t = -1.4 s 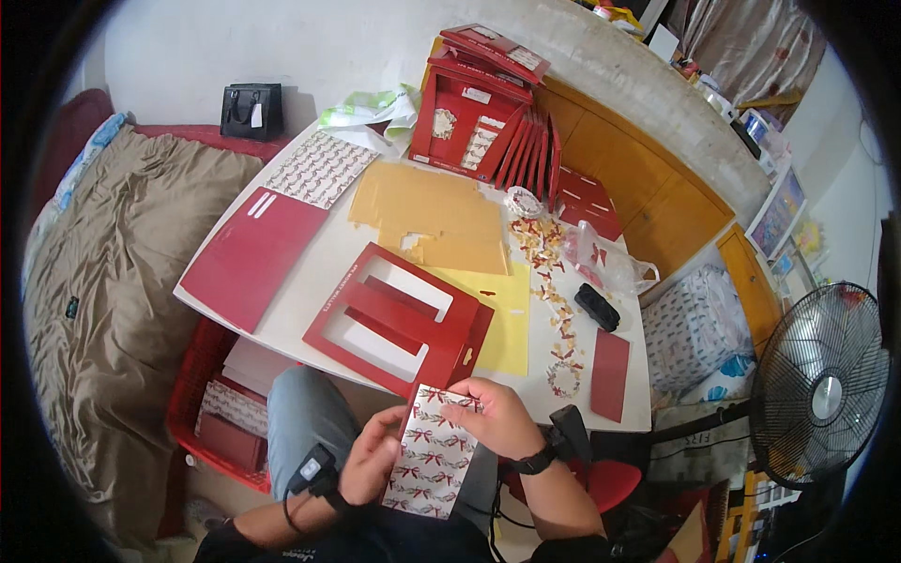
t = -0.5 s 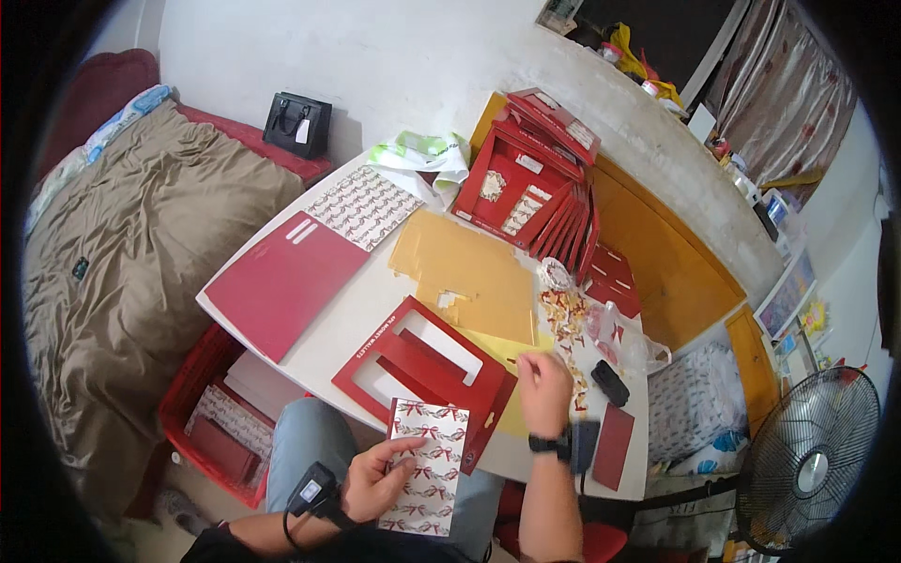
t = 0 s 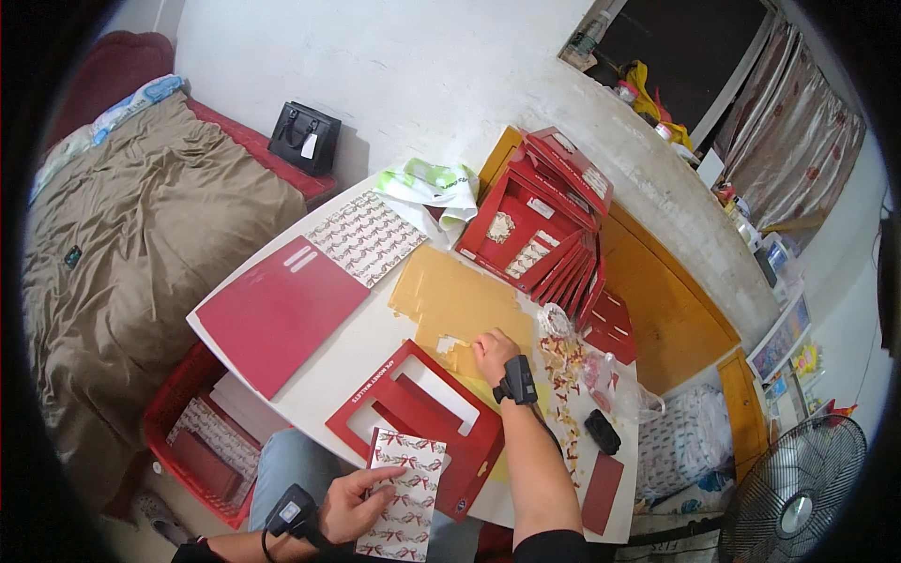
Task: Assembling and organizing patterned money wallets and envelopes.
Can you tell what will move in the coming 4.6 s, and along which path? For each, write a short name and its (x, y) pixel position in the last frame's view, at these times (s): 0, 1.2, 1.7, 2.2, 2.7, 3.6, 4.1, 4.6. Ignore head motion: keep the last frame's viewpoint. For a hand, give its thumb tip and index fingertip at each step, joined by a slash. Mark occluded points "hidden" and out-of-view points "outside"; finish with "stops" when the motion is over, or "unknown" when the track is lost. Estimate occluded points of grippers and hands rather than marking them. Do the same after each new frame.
white money wallet with red bow pattern: (401, 494) (408, 499) (409, 502) (410, 500) (407, 502) (480, 301) (468, 302) (465, 308)
left hand: (393, 491)/(403, 472) (399, 494)/(410, 477) (400, 497)/(411, 480) (398, 497)/(411, 479) (396, 498)/(407, 482) (488, 327)/(487, 303) (479, 328)/(478, 305) (471, 349)/(470, 312)
right hand: (477, 342)/(479, 342) (487, 347)/(489, 348) (485, 360)/(487, 361) (486, 358)/(485, 357) (488, 350)/(492, 352) (489, 361)/(491, 359) (485, 364)/(487, 359) (492, 353)/(495, 353)

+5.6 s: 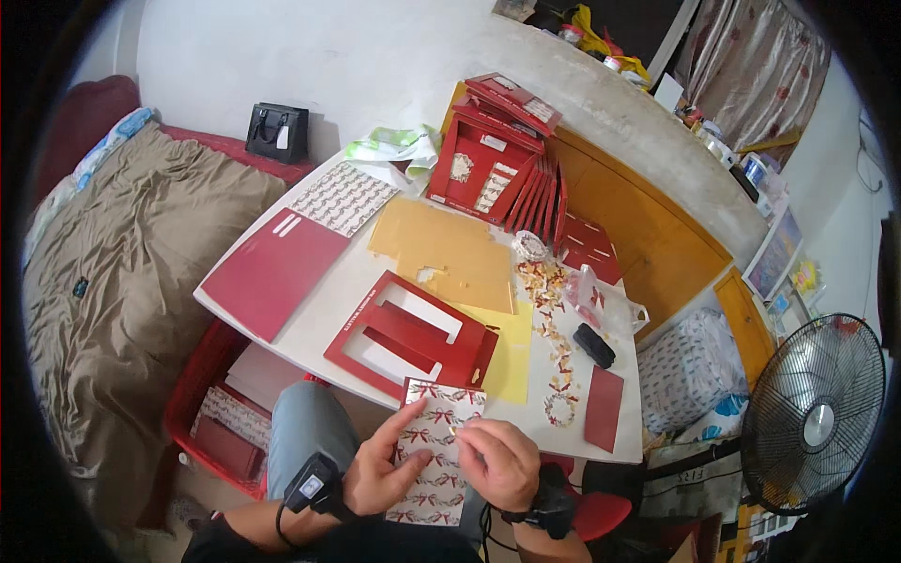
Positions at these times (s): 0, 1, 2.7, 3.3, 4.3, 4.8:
left hand: (428, 457)/(421, 403) (420, 479)/(417, 429) (419, 471)/(432, 451) stops
right hand: (463, 440)/(464, 430) (442, 460)/(441, 443) (571, 389)/(571, 393) (575, 377)/(573, 378) (585, 375)/(587, 381) (559, 425)/(572, 407)

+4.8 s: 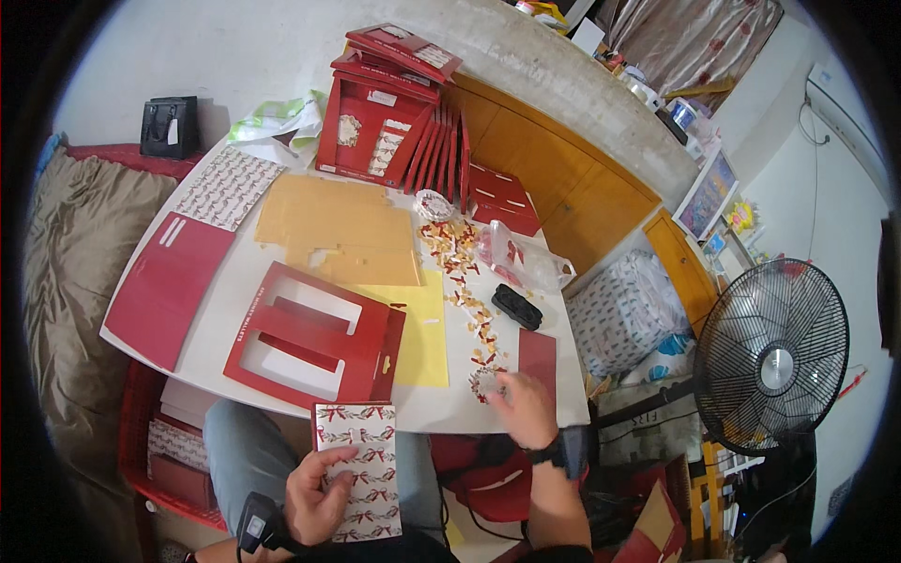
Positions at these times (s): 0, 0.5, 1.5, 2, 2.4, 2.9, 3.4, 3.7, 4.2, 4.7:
white money wallet with red bow pattern: (356, 472) (360, 475) (349, 463) (352, 452) (355, 434) (354, 435) (360, 436) stops
round wreath gift tag: (487, 384) (458, 416) (423, 322) stops
clear plastic bag of red ribbons: (522, 259) (522, 259) (522, 259) (512, 258) (506, 260) (501, 261) (504, 259) stops
left hand: (347, 478)/(351, 456) (350, 483)/(355, 459) (337, 470)/(341, 449) (336, 463)/(347, 444) (344, 453)/(353, 439) (341, 454)/(350, 435) (346, 455)/(355, 437) stops
right hand: (493, 398)/(503, 377) (459, 443)/(462, 423) (506, 300)/(508, 297) (525, 264)/(524, 266) (514, 274)/(526, 276) (510, 274)/(519, 277) (511, 273)/(515, 272) (505, 282)/(505, 278) (513, 274)/(512, 270) (506, 279)/(509, 275)

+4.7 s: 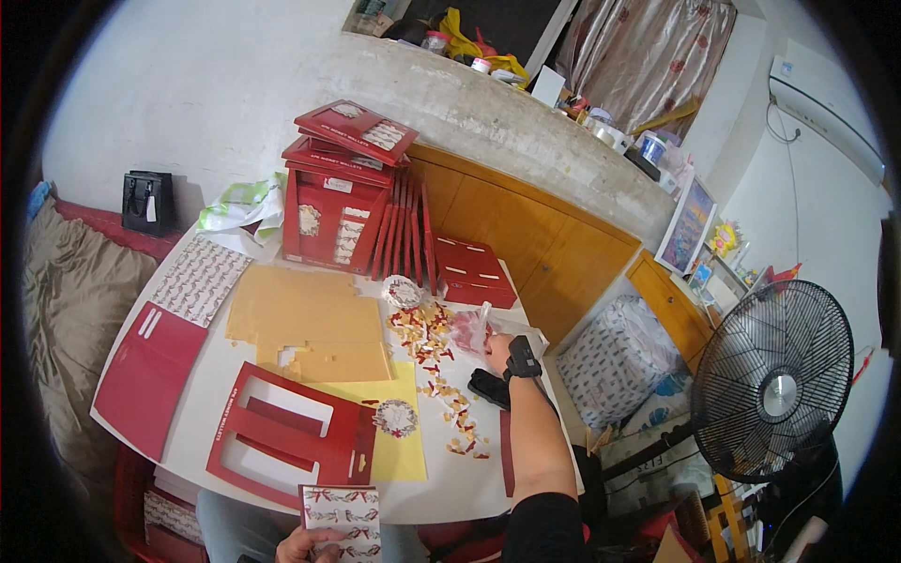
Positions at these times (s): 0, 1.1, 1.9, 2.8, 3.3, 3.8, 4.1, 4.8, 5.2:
white money wallet with red bow pattern: (343, 533) (348, 540) (349, 541) (345, 535) (347, 539) (346, 509) (342, 534) (357, 549) (361, 555)
clear plastic bag of red ribbons: (477, 331) (486, 332) (489, 333) (486, 332) (493, 344) stops
small red ribbon strip: hidden hidden hidden hidden (504, 338) (367, 516) (348, 532) (378, 544) (370, 538)
left hand: (333, 548)/(340, 533) (334, 549)/(342, 535) (333, 551)/(343, 538) (334, 549)/(339, 536) (335, 549)/(343, 536) (350, 524)/(348, 505) (347, 537)/(346, 529) (361, 554)/(362, 545) (365, 557)/(366, 546)
right hand: (486, 354)/(488, 350) (504, 342)/(505, 345) (509, 348)/(508, 349) (499, 349)/(504, 347) (508, 350)/(513, 350) (380, 527)/(380, 528) (365, 545)/(368, 540) (373, 529)/(375, 527) (377, 519)/(374, 522)

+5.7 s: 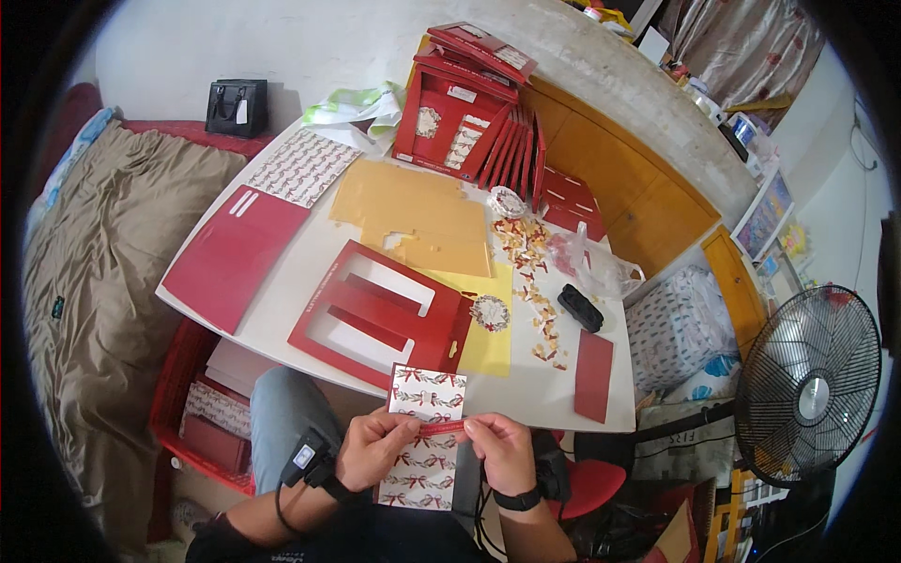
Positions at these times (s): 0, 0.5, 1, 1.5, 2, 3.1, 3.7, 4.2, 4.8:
white money wallet with red bow pattern: (421, 439) (418, 440) (417, 450) (421, 463) (420, 469) (429, 470) (499, 417) (489, 403) (472, 428)
red packaging box with two windows: (380, 317) (380, 317) (380, 317) (380, 317) (380, 317) (380, 317) (380, 317) (392, 331) (415, 360)
small red ribbon strip: (441, 428) (436, 433) (429, 441) (433, 428) (425, 433) (448, 456) (538, 445) (503, 436) (510, 435)
left hand: (411, 425)/(422, 428) (418, 434)/(424, 429) (421, 451)/(422, 443) (423, 472)/(419, 425) (422, 479)/(411, 417) (419, 488)/(415, 413) (369, 363)/(391, 316) (396, 337)/(410, 316) (408, 380)/(444, 355)
right hand: (468, 422)/(460, 421) (456, 438)/(456, 432) (441, 458)/(438, 442) (453, 443)/(450, 431) (444, 448)/(437, 433) (464, 452)/(465, 407) (533, 431)/(532, 414) (510, 426)/(509, 412) (505, 425)/(497, 415)

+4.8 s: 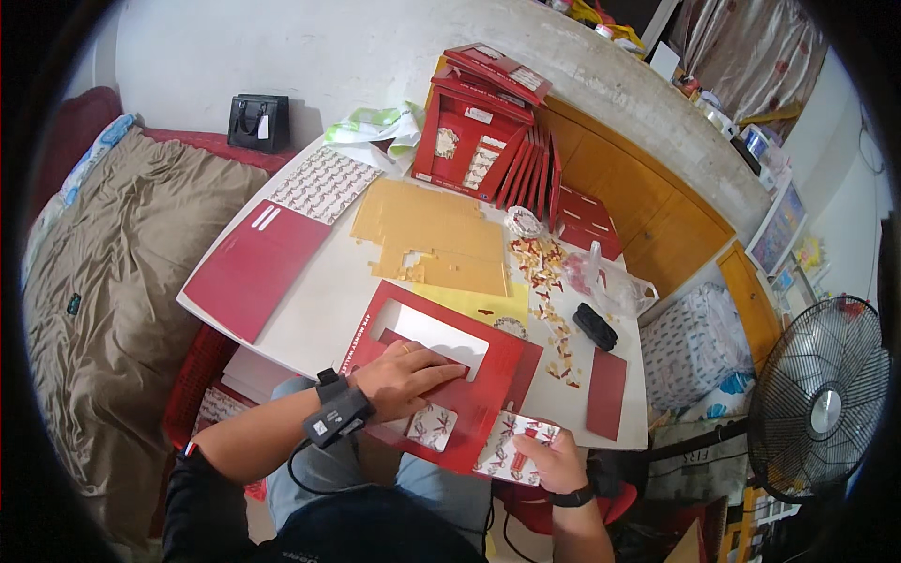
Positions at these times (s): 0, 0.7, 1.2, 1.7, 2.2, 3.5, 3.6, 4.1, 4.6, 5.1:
white money wallet with red bow pattern: (486, 442) (436, 452) (413, 453) hidden hidden (401, 433) (396, 427) (402, 423) (406, 386) (412, 391)
red packaging box with two windows: (432, 374) (424, 388) (418, 442) (405, 483) (426, 493) (406, 392) (402, 392) (411, 384) (421, 349) (423, 357)
small red ribbon strip: (522, 450) hidden hidden hidden hidden (444, 435) (439, 428) (441, 415) (444, 403) (446, 392)
left hand: (424, 393)/(461, 370) (348, 402)/(356, 336) (348, 432)/(342, 402) (354, 460)/(342, 440) (362, 458)/(341, 434) (353, 431)/(337, 384) (351, 422)/(331, 374) (370, 432)/(389, 393) (388, 394)/(397, 330) (392, 363)/(405, 331)
right hand: (518, 441)/(511, 430) (487, 462)/(483, 440) (477, 504)/(459, 485) (487, 523)/(476, 502) (477, 500)/(461, 478) (500, 410)/(499, 390) (496, 403)/(499, 385) (405, 411)/(394, 361) (429, 368)/(413, 329) (430, 337)/(428, 327)

